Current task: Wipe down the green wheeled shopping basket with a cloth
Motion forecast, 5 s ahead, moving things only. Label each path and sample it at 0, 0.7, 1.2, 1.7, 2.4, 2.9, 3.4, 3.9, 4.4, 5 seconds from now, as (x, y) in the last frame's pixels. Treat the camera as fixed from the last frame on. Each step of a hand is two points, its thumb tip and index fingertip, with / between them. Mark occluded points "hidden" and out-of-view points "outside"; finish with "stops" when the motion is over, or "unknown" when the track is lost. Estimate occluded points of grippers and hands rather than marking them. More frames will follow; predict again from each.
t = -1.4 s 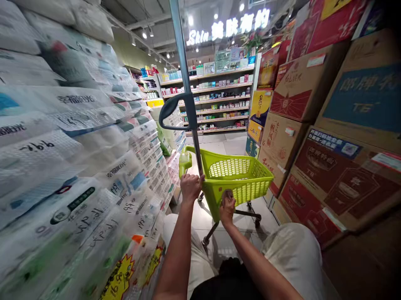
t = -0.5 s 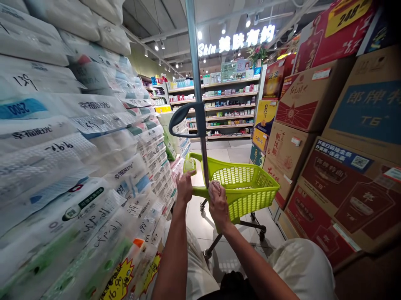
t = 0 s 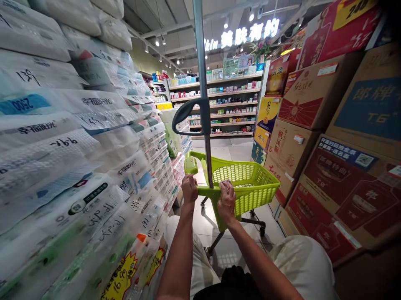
green wheeled shopping basket: (235, 184) (234, 181) (230, 178) (225, 175) (220, 176) (226, 175) (225, 175) (227, 174) (226, 175) (224, 170)
pinkish-purple cloth: (226, 187) (230, 204) (232, 199) (233, 193) (236, 170) (230, 183) (232, 166) (230, 202) (229, 207) (238, 191)
left hand: (190, 176)/(197, 188) (204, 180)/(211, 190) (215, 182)/(219, 192) (212, 183)/(218, 193) (212, 184)/(217, 195) (211, 184)/(217, 194) (214, 183)/(220, 192) (214, 181)/(219, 191) (216, 183)/(221, 192) (220, 185)/(224, 193)
right hand: (226, 196)/(221, 182) (221, 210)/(231, 199) unknown

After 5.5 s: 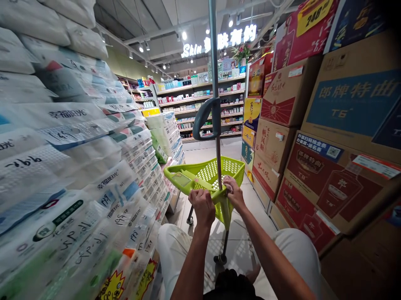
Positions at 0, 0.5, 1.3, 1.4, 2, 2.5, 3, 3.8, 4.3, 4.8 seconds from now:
pinkish-purple cloth: (228, 186) (228, 202) (234, 191) (234, 188) (236, 187) (232, 187) (245, 186) (243, 181) (237, 174) hidden
left hand: (206, 192)/(212, 200) (212, 193)/(217, 199) (209, 187)/(212, 190) (210, 187)/(213, 189) (192, 178)/(191, 177) (201, 181)/(197, 181) (204, 181)/(201, 182) (208, 183)/(206, 182) (208, 185)/(207, 193) (201, 184)/(206, 193)
right hand: (229, 191)/(224, 183) (220, 207)/(228, 196) (237, 200)/(230, 188) (239, 198)/(229, 187) (238, 193)/(229, 187) (225, 189)/(220, 186) (233, 195)/(236, 180) (242, 187)/(237, 178) (233, 181)/(226, 176) unknown

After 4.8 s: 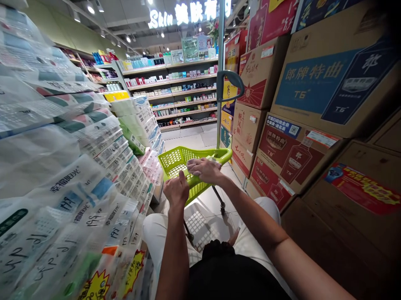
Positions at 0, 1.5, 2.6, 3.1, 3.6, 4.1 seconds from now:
green wheeled shopping basket: (189, 169) (187, 171) (185, 173) stops
pinkish-purple cloth: hidden hidden (218, 159) (220, 171) (225, 175) (225, 181)
left hand: (181, 172)/(187, 181) (199, 176)/(200, 188) (186, 174)/(195, 172) (196, 177)/(201, 178) (201, 176)/(205, 180) (198, 178)/(198, 178)

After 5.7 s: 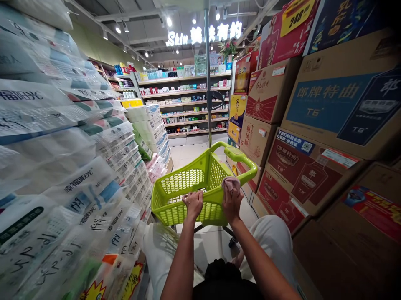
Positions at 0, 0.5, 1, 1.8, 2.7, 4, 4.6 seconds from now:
pinkish-purple cloth: (231, 184) (231, 203) (224, 210) (246, 174) (243, 173) (227, 195) (236, 190)
left hand: (201, 192)/(205, 196) (203, 192)/(206, 196) (204, 191)/(206, 196) (209, 193)/(212, 197) (209, 193)/(211, 198) (197, 191)/(206, 199) (201, 193)/(208, 205)
right hand: (227, 192)/(226, 181) (227, 200)/(236, 192) (226, 194)/(229, 189) (240, 186)/(234, 176) (241, 188)/(237, 176) (231, 200)/(224, 191) (234, 200)/(228, 191)

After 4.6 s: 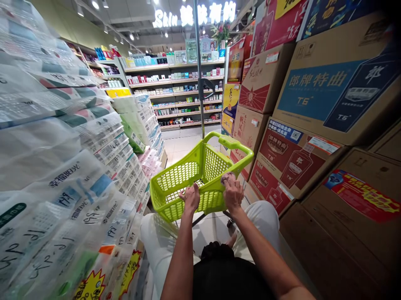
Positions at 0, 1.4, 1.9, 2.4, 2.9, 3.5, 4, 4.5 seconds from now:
green wheeled shopping basket: (195, 180) (195, 177) (197, 175) (196, 174) (198, 175) (198, 174) (198, 172) hidden
pinkish-purple cloth: (228, 179) (213, 179) (211, 183) (203, 189) (212, 179) (198, 185) (204, 181) (187, 203)
left hand: (194, 183)/(201, 194) (181, 190)/(184, 201) (186, 188)/(189, 196) (185, 190)/(187, 198) (184, 192)/(186, 198) (171, 195)/(181, 202) (172, 196)/(182, 200) unknown
right hand: (226, 189)/(221, 180) (216, 189)/(209, 179) (212, 192)/(208, 181) (208, 194)/(203, 187) (213, 189)/(206, 180) (204, 193)/(194, 187) (203, 193)/(195, 185) (194, 206)/(185, 205)

